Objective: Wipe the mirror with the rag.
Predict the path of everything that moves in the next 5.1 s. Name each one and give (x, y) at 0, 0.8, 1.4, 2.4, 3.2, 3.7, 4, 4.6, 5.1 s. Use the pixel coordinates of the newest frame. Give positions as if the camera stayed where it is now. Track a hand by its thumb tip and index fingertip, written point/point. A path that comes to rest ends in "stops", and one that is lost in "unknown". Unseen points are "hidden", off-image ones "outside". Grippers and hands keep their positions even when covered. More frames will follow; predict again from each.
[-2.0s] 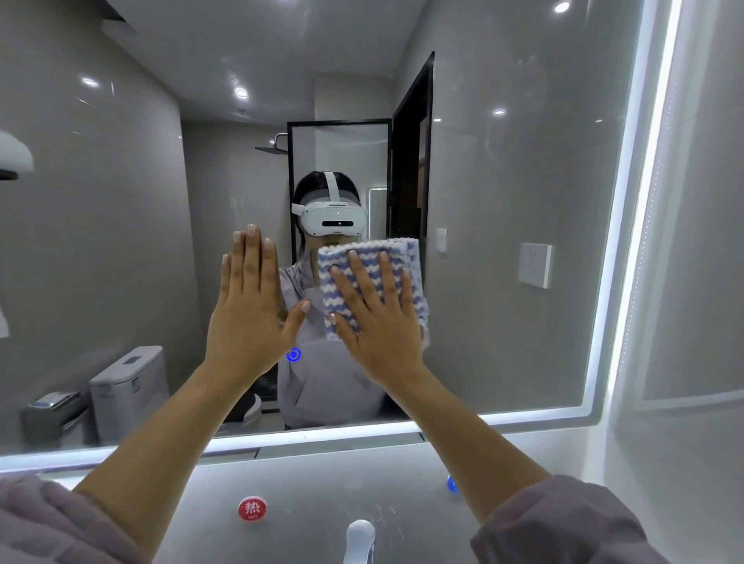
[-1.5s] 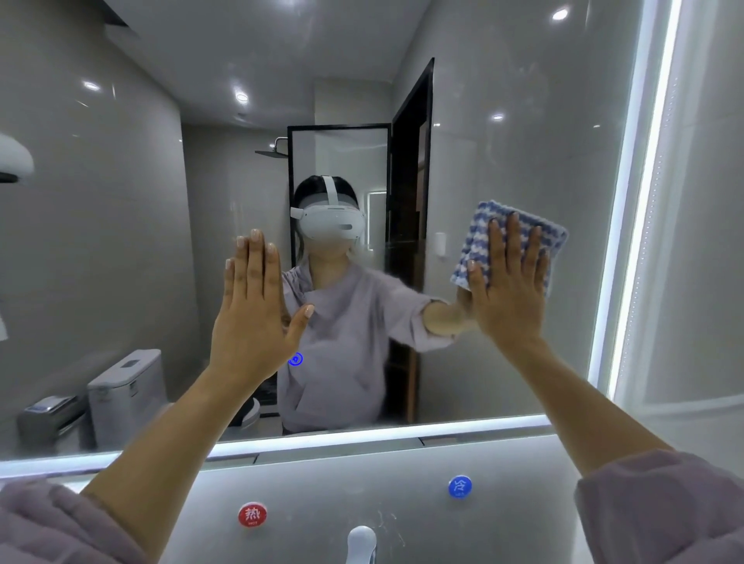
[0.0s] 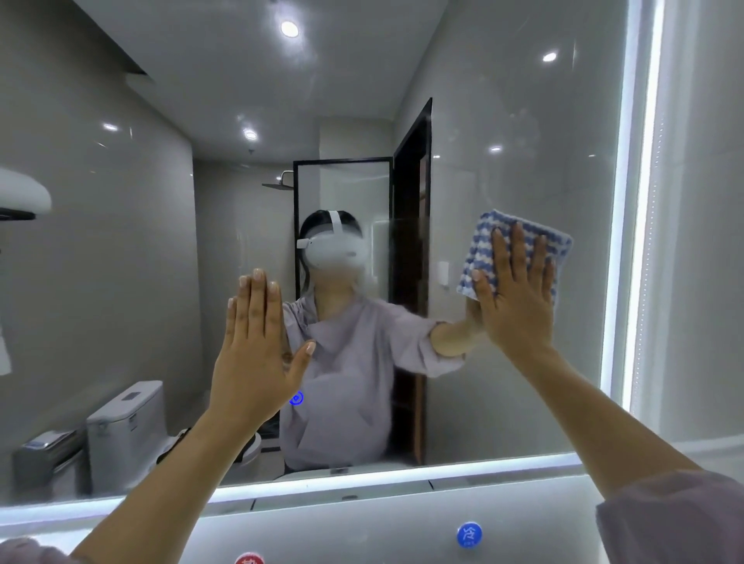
blue and white zigzag rag: (516, 258) (373, 224) (490, 203) (501, 164) (385, 137) (494, 123) (457, 132) (451, 121) (601, 136)
left hand: (312, 339)/(267, 282) (310, 341)/(266, 286) (310, 341)/(268, 285) (357, 271)/(316, 206) (355, 273)/(314, 218) (354, 274)/(315, 213) (352, 271)/(314, 209) (357, 271)/(313, 218) (423, 281)/(354, 224)
right hand: (477, 270)/(501, 235) (326, 249)/(339, 196) (450, 220)/(472, 174) (455, 179)/(484, 129) (344, 167)/(351, 106) (454, 135)/(486, 89) (416, 135)/(448, 88) (414, 140)/(421, 87) (560, 146)/(583, 100)

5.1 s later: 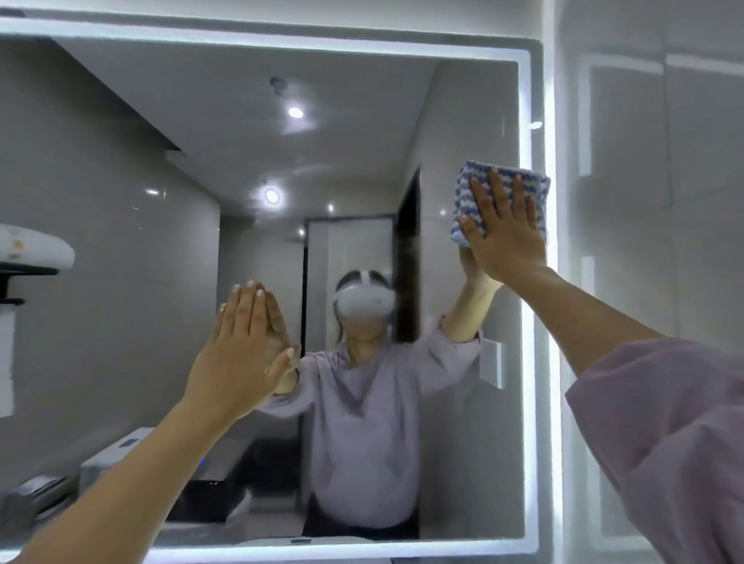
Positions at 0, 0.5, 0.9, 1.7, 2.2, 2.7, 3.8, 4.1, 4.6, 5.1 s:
blue and white zigzag rag: (501, 208) (502, 209) (476, 215) (459, 216) (512, 226) (369, 279) (488, 304) (392, 336) (452, 346) (522, 349)
left hand: (297, 346)/(256, 291) (332, 331)/(300, 276) stops
right hand: (464, 217)/(482, 177) (465, 218)/(481, 177) (435, 218)/(460, 182) (425, 231)/(434, 190) (478, 231)/(501, 197) (329, 297)/(342, 253) (451, 313)/(475, 274) (355, 351)/(367, 307) (424, 360)/(430, 320) (498, 352)/(516, 324)

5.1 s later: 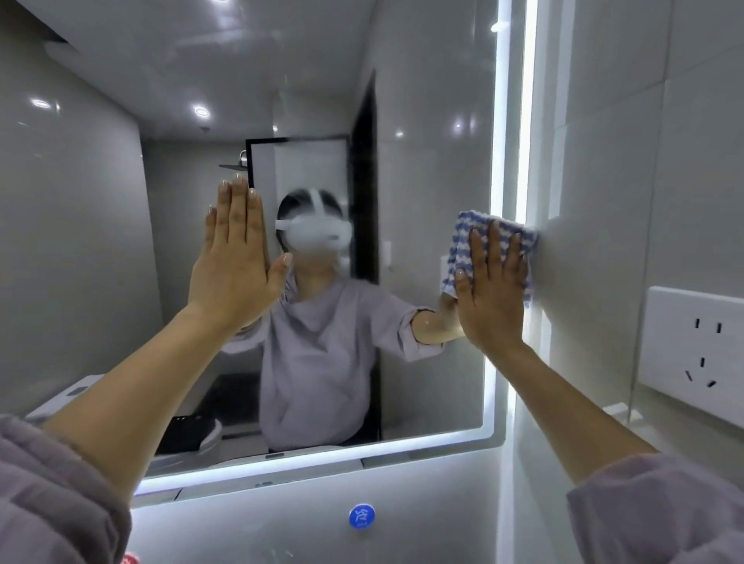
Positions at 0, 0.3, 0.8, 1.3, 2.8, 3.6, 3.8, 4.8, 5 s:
blue and white zigzag rag: (489, 258) (434, 289) (323, 346) (463, 330) (450, 406) (385, 434) (320, 426) (483, 353) (464, 357)
right hand: (466, 262)/(484, 234) (397, 299)/(421, 261) (295, 373)/(293, 329) (433, 347)/(446, 304) (428, 427)/(432, 388) (348, 458)/(364, 409) (289, 461)/(293, 411) (454, 359)/(470, 324) (427, 362)/(449, 329)

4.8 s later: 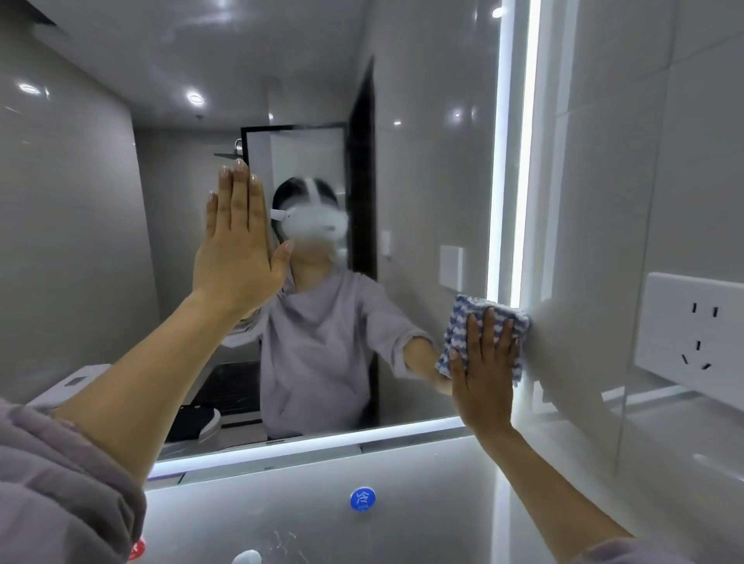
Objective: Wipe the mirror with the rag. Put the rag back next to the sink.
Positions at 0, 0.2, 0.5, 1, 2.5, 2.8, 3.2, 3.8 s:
blue and white zigzag rag: (482, 340) (463, 344) (431, 348) (401, 441) outside outside outside outside
left hand: (290, 238)/(248, 174) (290, 239)/(247, 173) (289, 252)/(251, 199) (331, 466)/(317, 430) outside outside outside outside
right hand: (454, 346)/(470, 312) (427, 348)/(449, 317) (406, 349)/(421, 320) (419, 420)/(402, 412) outside outside outside outside

